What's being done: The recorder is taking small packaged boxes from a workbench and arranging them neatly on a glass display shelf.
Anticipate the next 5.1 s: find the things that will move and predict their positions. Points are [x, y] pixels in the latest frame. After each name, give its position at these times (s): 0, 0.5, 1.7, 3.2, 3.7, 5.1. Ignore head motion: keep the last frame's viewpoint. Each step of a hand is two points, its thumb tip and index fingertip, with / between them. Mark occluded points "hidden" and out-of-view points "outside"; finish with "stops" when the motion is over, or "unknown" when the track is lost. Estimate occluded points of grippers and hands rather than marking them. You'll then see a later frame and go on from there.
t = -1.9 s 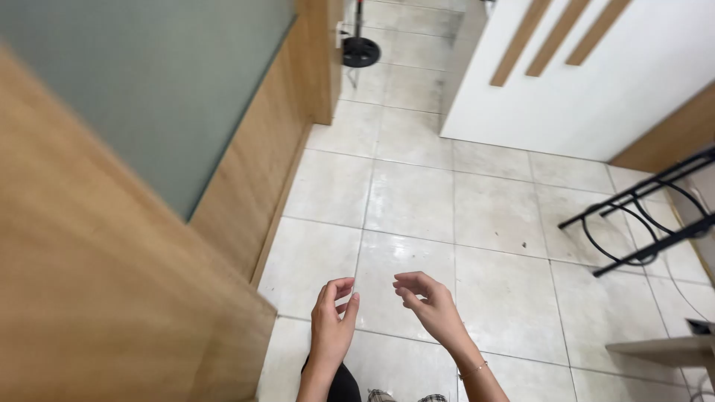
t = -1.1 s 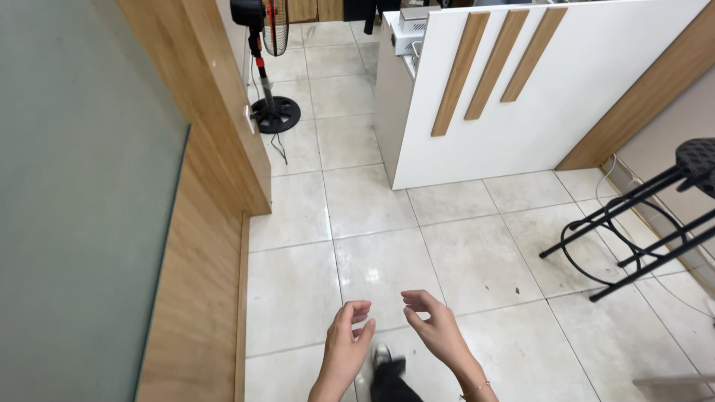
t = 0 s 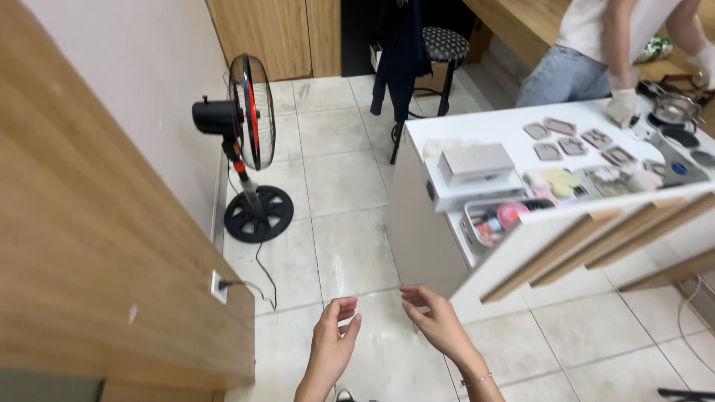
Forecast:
left hand: [358, 316]/[354, 303] [349, 162]/[345, 156] [333, 17]/[332, 17] outside outside [589, 9]/[594, 8]
right hand: [406, 304]/[402, 290] [373, 153]/[371, 150] [350, 10]/[351, 10] outside outside [568, 4]/[570, 10]

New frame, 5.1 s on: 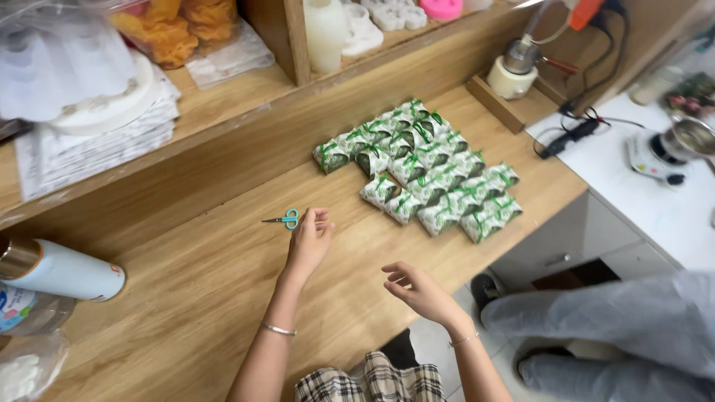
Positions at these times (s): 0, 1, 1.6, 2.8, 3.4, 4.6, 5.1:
green and white gift box with ribbon: [330, 156] [332, 166] [336, 169] outside hidden hidden hidden
left hand: [332, 224]/[325, 213] [323, 167]/[320, 170] [320, 162]/[312, 165] outside unknown
right hand: [386, 283]/[383, 271] [409, 203]/[401, 199] [382, 190]/[373, 179] outside outside unknown

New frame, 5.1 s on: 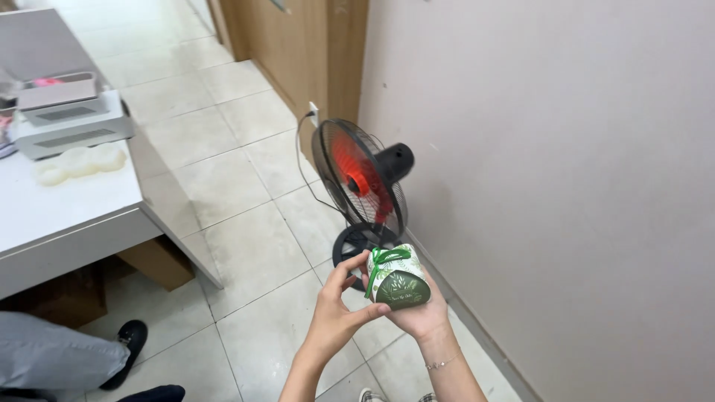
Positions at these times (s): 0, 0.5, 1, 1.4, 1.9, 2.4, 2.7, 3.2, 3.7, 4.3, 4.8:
green and white gift box with ribbon: [397, 278] [305, 200] [232, 114] [210, 66] [190, 13] outside outside outside outside outside outside
left hand: [392, 309]/[367, 253] [301, 207]/[273, 186] [216, 108]/[202, 97] [197, 57]/[184, 51] [179, 0]/outside outside outside outside outside outside outside
right hand: [413, 262]/[385, 253] [317, 190]/[291, 190] [243, 112]/[224, 108] [220, 64]/[202, 64] [199, 14]/[183, 15] outside outside outside outside outside outside

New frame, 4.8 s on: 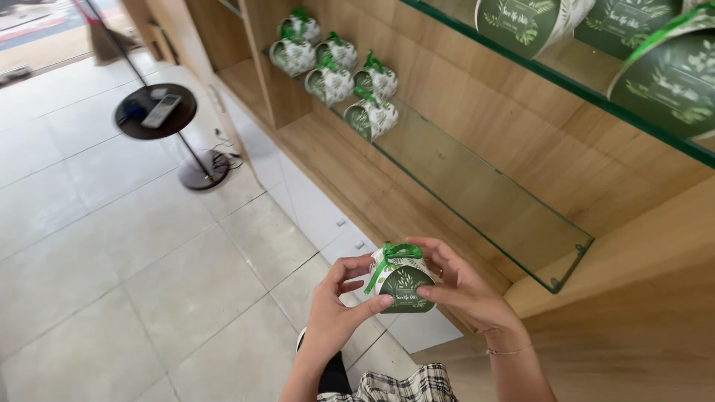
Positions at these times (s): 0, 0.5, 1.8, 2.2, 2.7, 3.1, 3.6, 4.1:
green and white gift box with ribbon: [401, 279] [429, 159] [426, 127] [429, 128] [429, 128] hidden hidden hidden
left hand: [391, 299]/[371, 263] [377, 172]/[383, 132] [360, 143]/[387, 95] [369, 131]/[386, 82] [471, 322]/[502, 310] outside outside outside
right hand: [418, 294]/[407, 243] [433, 183]/[457, 147] [423, 144]/[450, 109] [445, 182]/[480, 163] outside outside outside unknown

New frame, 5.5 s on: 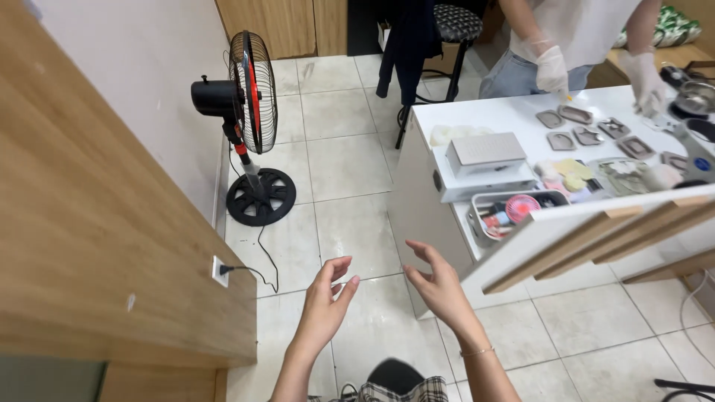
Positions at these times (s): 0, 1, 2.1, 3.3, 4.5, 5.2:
left hand: [358, 278]/[350, 260] [337, 46]/[335, 45] outside outside outside outside
right hand: [406, 266]/[408, 241] [359, 44]/[361, 42] outside outside outside outside

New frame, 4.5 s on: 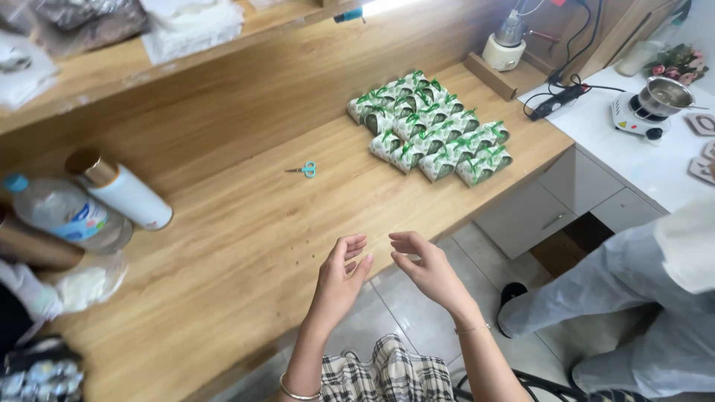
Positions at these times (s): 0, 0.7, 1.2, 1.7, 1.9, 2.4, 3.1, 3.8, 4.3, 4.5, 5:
green and white gift box with ribbon: [425, 143] [425, 143] [425, 143] [420, 151] [422, 150] [421, 109] [384, 158] [293, 329] outside outside outside
left hand: [371, 256]/[362, 237] [404, 154]/[396, 144] [415, 158]/[405, 148] [417, 165]/[407, 153] [418, 163]/[408, 151] [421, 145]/[386, 123] [390, 164]/[364, 162] [292, 350]/[265, 346] outside outside unknown
right hand: [395, 254]/[392, 237] [416, 153]/[413, 144] [433, 154]/[420, 140] [431, 149]/[423, 145] [435, 150]/[427, 147] [431, 108]/[425, 103] [379, 120]/[368, 119] [317, 315]/[273, 308] outside outside outside

